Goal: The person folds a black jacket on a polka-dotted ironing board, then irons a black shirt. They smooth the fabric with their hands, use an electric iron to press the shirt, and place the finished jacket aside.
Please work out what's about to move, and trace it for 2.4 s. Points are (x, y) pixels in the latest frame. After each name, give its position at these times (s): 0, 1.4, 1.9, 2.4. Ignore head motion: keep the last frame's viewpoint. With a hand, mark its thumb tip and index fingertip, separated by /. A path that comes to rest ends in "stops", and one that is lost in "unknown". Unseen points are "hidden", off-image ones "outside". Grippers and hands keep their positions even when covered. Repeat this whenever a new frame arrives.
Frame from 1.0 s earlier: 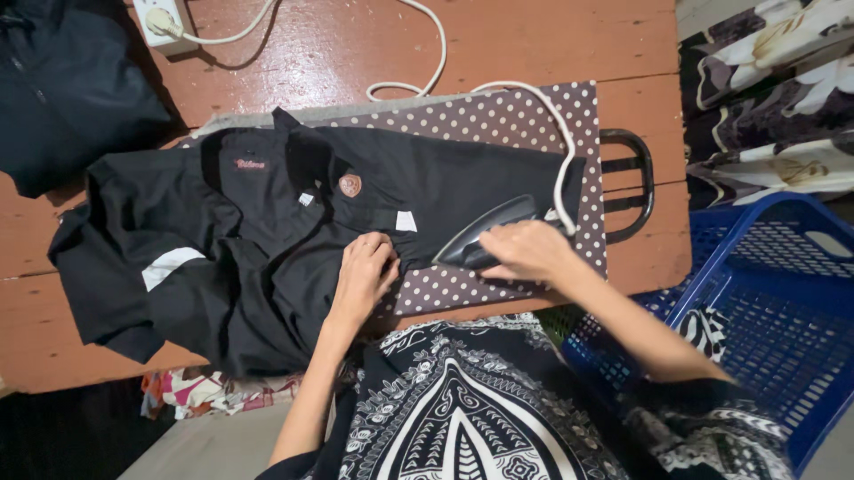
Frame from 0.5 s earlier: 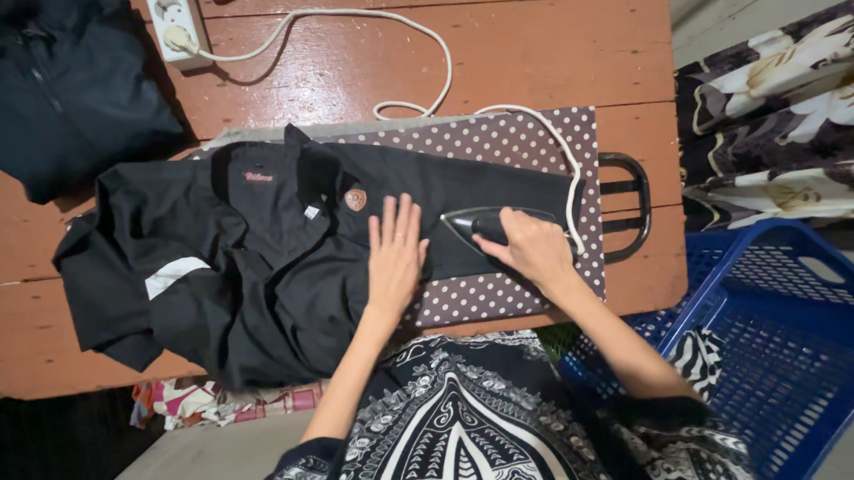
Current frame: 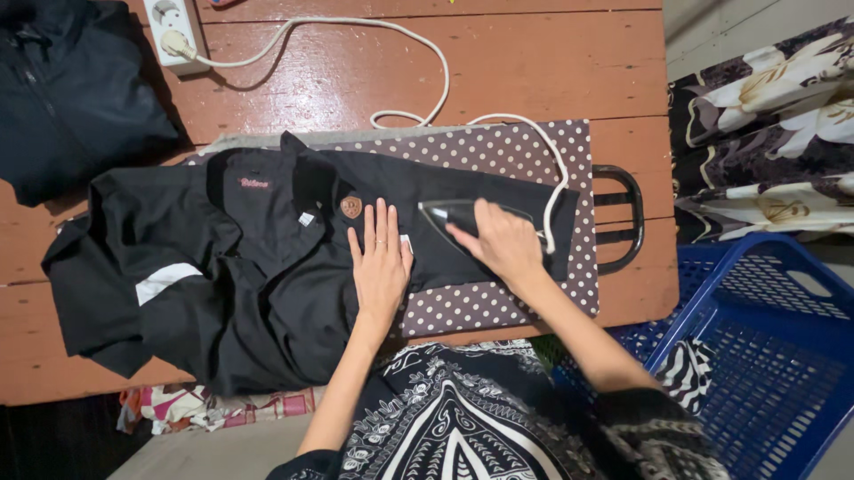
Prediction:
black electric iron: (476, 224) (492, 205) (517, 192) (487, 163)
left hand: (403, 241)/(389, 208) (469, 299)/(481, 271) (475, 303)/(487, 269) (479, 297)/(490, 266)
right hand: (450, 227)/(484, 217) (464, 209)/(495, 197) (495, 206)/(523, 186) (460, 174)/(488, 152)

